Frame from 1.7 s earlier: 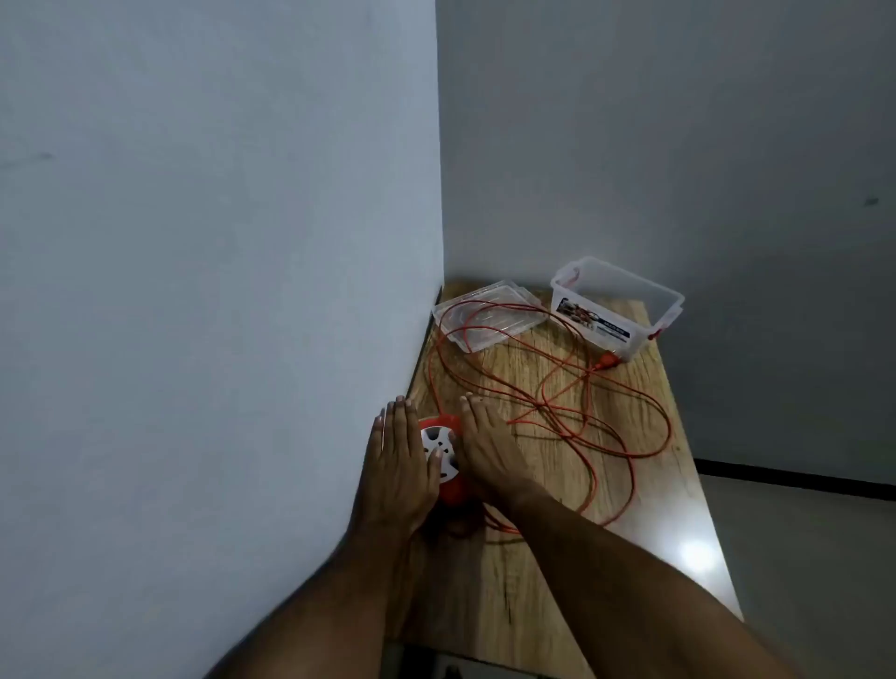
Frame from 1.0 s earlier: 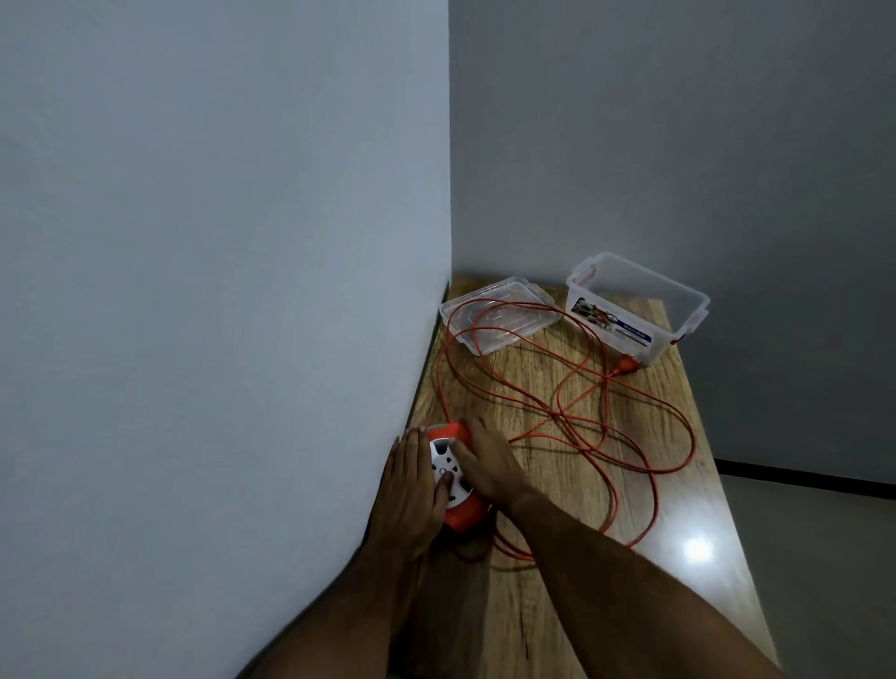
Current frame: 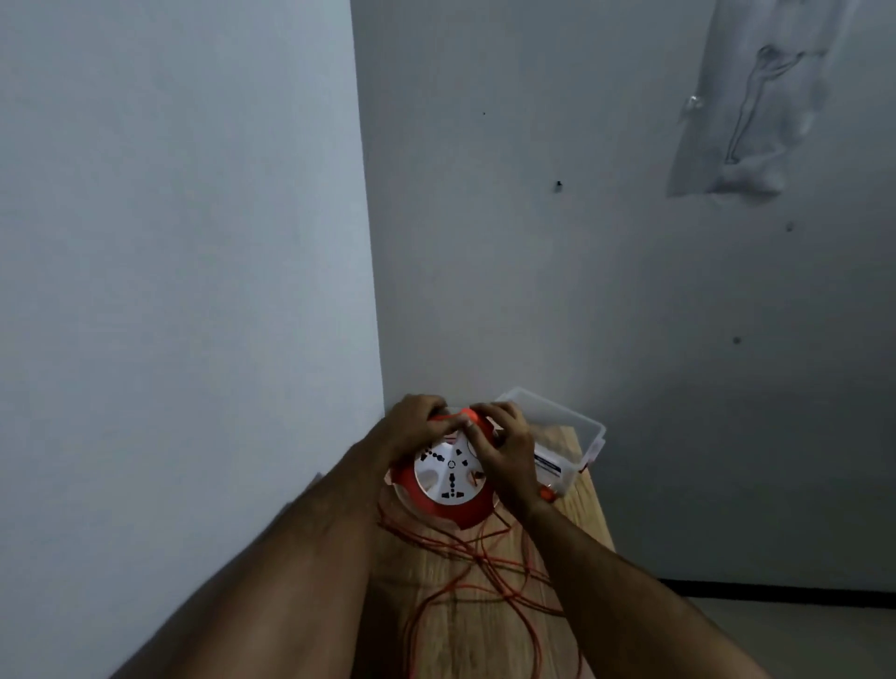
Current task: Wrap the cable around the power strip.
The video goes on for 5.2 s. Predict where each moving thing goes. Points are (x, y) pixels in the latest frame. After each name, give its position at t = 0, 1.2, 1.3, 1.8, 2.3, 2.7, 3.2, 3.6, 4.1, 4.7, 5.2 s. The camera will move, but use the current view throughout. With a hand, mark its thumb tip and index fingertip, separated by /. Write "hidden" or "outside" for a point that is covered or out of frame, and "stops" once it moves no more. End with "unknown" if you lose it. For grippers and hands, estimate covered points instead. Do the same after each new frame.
red and white round power strip reel: (448, 466) (492, 473) (493, 478) (476, 465) (485, 458) (479, 457) (483, 464) (495, 445) (493, 443) (497, 429) (498, 412)
long red cable: (483, 560) (493, 562) (494, 563) (479, 563) (485, 557) (481, 553) (485, 553) (483, 548) stops
left hand: (468, 417)/(448, 430) (499, 422)/(483, 431) (499, 426)/(486, 437) (476, 411)/(467, 431) (485, 409)/(472, 426) (467, 408)/(459, 436) (485, 404)/(472, 433) (488, 396)/(477, 425) (476, 386)/(472, 419) (482, 373)/(475, 404) (466, 363)/(471, 393)
right hand: (466, 420)/(473, 409) (486, 447)/(506, 462) (492, 452)/(510, 472) (457, 491)/(475, 440) (479, 437)/(499, 454) (485, 463)/(487, 443) (497, 485)/(475, 457) (478, 454)/(512, 435) (503, 488)/(483, 442) (486, 447)/(515, 423) (491, 424)/(505, 409)

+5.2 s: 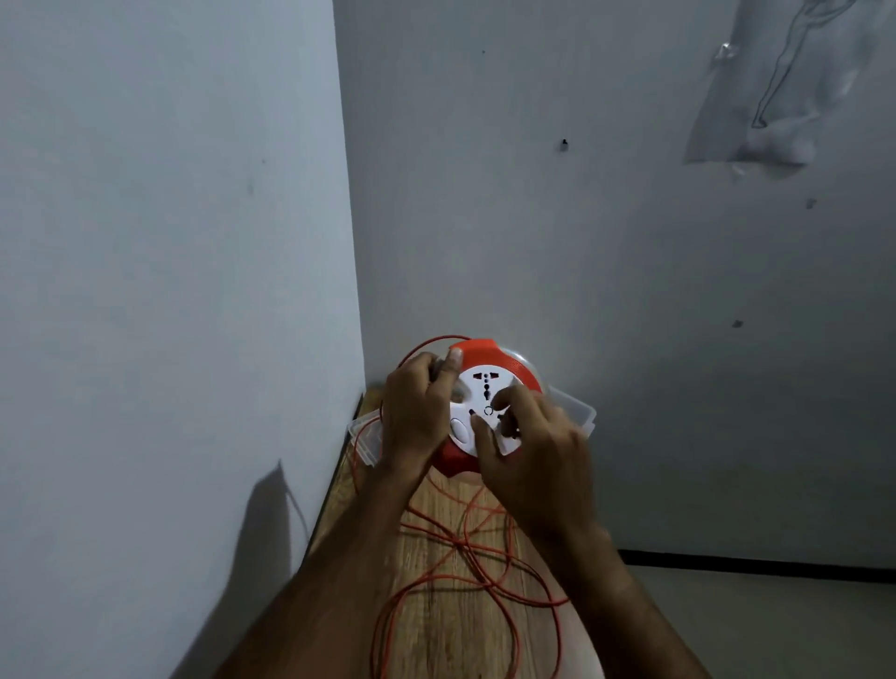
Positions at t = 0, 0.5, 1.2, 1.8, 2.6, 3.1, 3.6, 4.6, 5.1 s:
red and white round power strip reel: (484, 407) (486, 419) (492, 429) (484, 418) (481, 440) (486, 421) (479, 417) (489, 425) (486, 414)
left hand: (451, 348)/(455, 382) (460, 357)/(460, 385) (477, 369)/(469, 398) (464, 360)/(459, 391) (477, 369)/(462, 401) (471, 362)/(463, 393) (448, 360)/(451, 385) (468, 368)/(462, 398) (462, 357)/(463, 386)
right hand: (477, 419)/(493, 403) (489, 462)/(491, 394) (465, 433)/(501, 401) (485, 464)/(473, 415) (493, 477)/(458, 442) (459, 438)/(488, 400) (476, 451)/(476, 422) (474, 406)/(517, 402) (480, 468)/(479, 401)

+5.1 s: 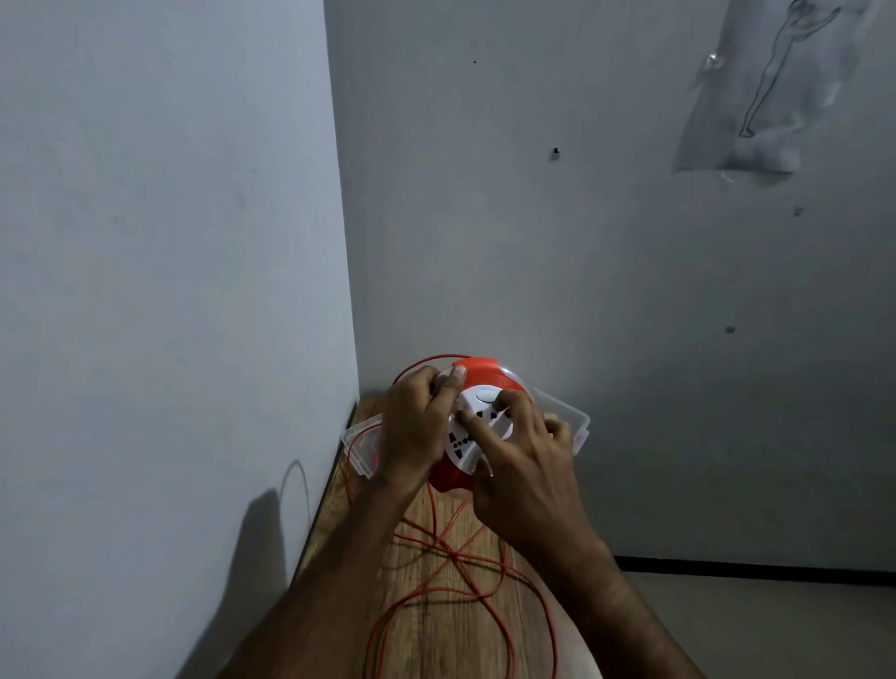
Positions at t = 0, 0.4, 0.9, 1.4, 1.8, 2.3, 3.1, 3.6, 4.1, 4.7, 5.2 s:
left hand: (454, 365)/(455, 394) (460, 371)/(455, 400) (457, 381)/(451, 405) (463, 383)/(457, 410) (457, 376)/(449, 402) (456, 377)/(450, 406) (457, 378)/(452, 404) (470, 380)/(456, 403) (460, 377)/(457, 405) (458, 371)/(452, 395) (470, 373)/(457, 388)
right hand: (473, 477)/(471, 410) (458, 446)/(483, 405) (478, 422)/(497, 438) (462, 480)/(481, 421) (452, 425)/(491, 411) (481, 434)/(495, 421) (457, 491)/(476, 422) (475, 413)/(487, 438) (459, 472)/(488, 417) (461, 446)/(481, 396) (468, 408)/(506, 392)

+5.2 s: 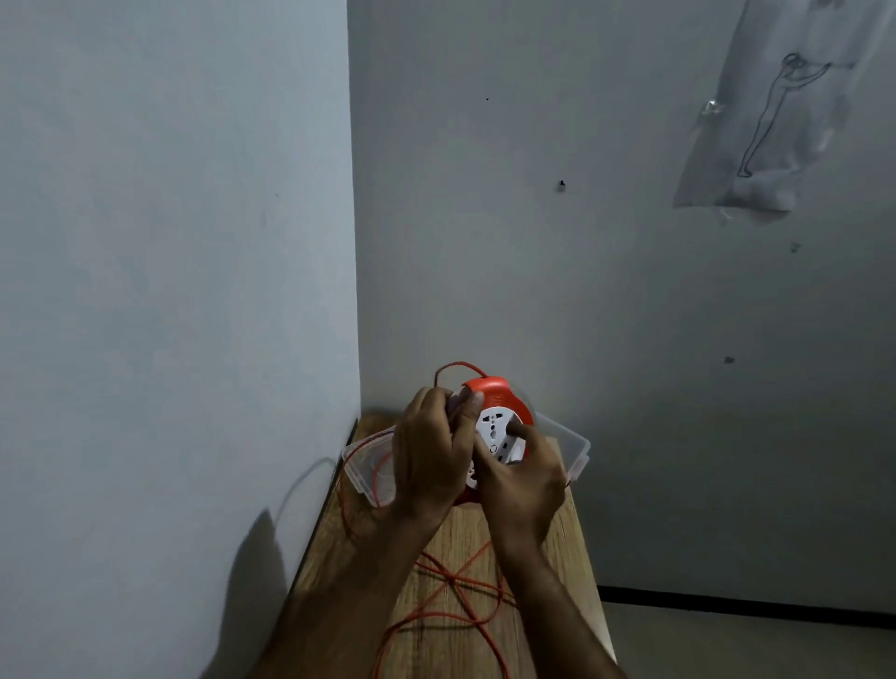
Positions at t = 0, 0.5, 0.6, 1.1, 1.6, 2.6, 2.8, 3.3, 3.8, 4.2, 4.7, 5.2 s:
red and white round power strip reel: (489, 440) (474, 447) (472, 444) (464, 460) (478, 455) (468, 457) (469, 459) (472, 456) (470, 459) (468, 464) (477, 457) (474, 451)
left hand: (475, 395)/(462, 409) (453, 398)/(447, 416) (451, 393)/(446, 414) (462, 399)/(450, 422) (479, 398)/(463, 418) (491, 399)/(472, 415) (501, 405)/(476, 415) (504, 405)/(478, 404) (496, 397)/(478, 406) (503, 406)/(481, 411) (502, 402)/(479, 405) (493, 391)/(470, 409)
right hand: (472, 429)/(509, 415) (490, 458)/(507, 445) (470, 480)/(486, 441) (479, 516)/(443, 461) (454, 474)/(480, 429) (463, 498)/(483, 434) (447, 488)/(476, 436) (467, 434)/(492, 459) (461, 499)/(456, 463) (461, 507)/(454, 457) (462, 446)/(500, 438) (477, 481)/(488, 453)

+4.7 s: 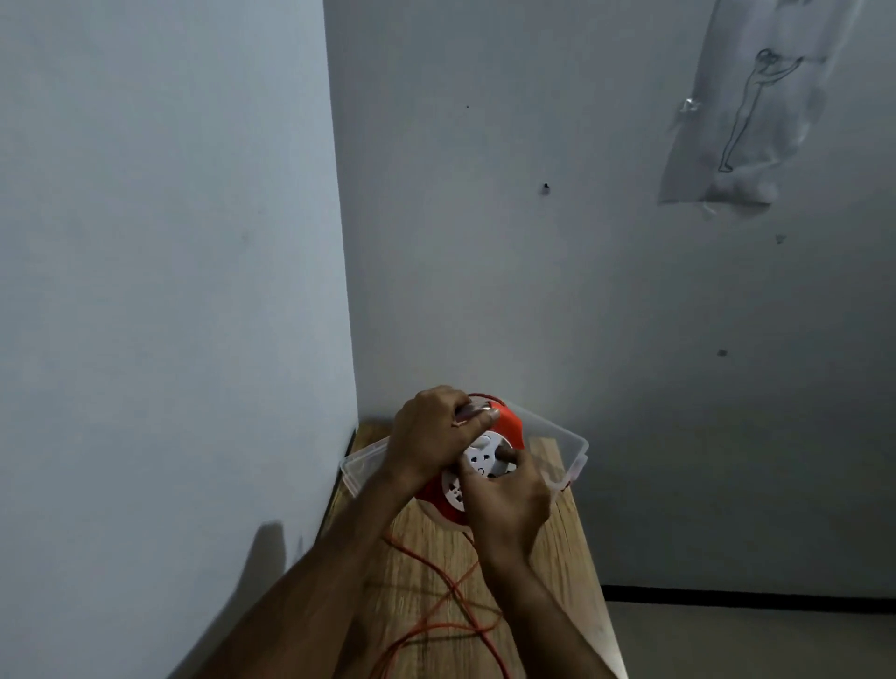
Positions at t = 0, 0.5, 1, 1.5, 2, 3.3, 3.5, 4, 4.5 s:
long red cable: (454, 589) (453, 587) (453, 592) (454, 590) (455, 591) (430, 596) (429, 598) (427, 599) (427, 590)
left hand: (494, 407)/(472, 410) (485, 396)/(463, 415) (492, 412)/(475, 419) (494, 393)/(470, 412) (482, 395)/(463, 410) (479, 396)/(458, 416) (476, 389)/(458, 410) (484, 394)/(465, 405) (492, 403)/(472, 401)
right hand: (456, 453)/(494, 443) (472, 488)/(481, 459) (461, 525)/(441, 483) (456, 450)/(495, 426) (483, 475)/(496, 447) (479, 454)/(488, 463) (469, 466)/(487, 447) (436, 473)/(475, 431) (485, 423)/(478, 458)

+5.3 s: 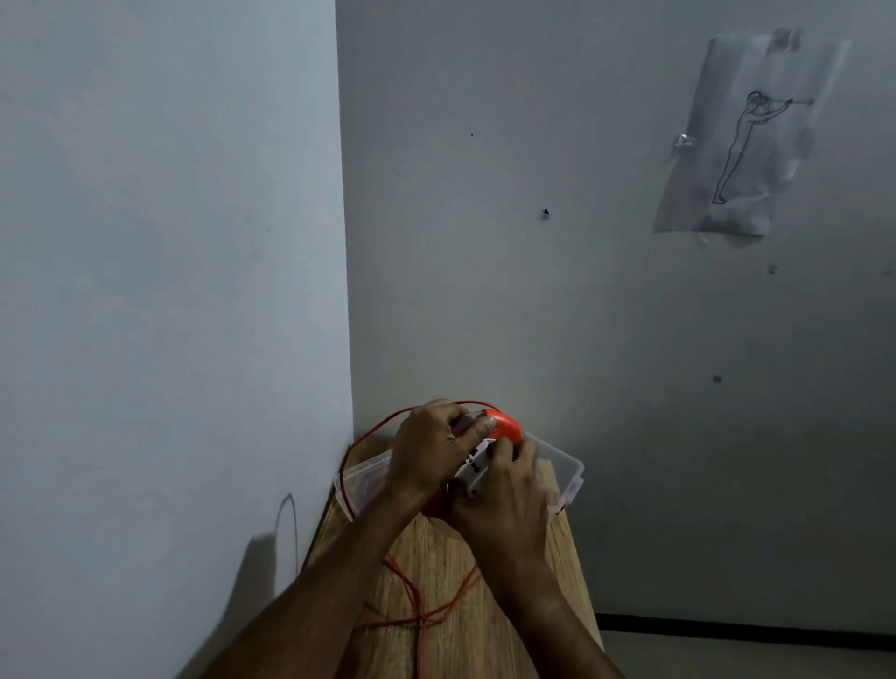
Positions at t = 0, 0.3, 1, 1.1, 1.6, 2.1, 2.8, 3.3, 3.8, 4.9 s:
left hand: (489, 416)/(474, 420) (488, 416)/(473, 416) (482, 414)/(470, 409) (483, 414)/(470, 414) (490, 426)/(473, 427) (503, 430)/(483, 426) (483, 410)/(469, 417) (479, 414)/(462, 419) (469, 408)/(455, 418) (480, 406)/(464, 412)
right hand: (440, 485)/(482, 448) (461, 459)/(496, 457) (448, 487)/(478, 453) (444, 492)/(480, 454) (444, 484)/(484, 451) (510, 469)/(511, 487) (451, 492)/(485, 450) (471, 533)/(450, 468) (431, 489)/(439, 458) (468, 506)/(476, 458)

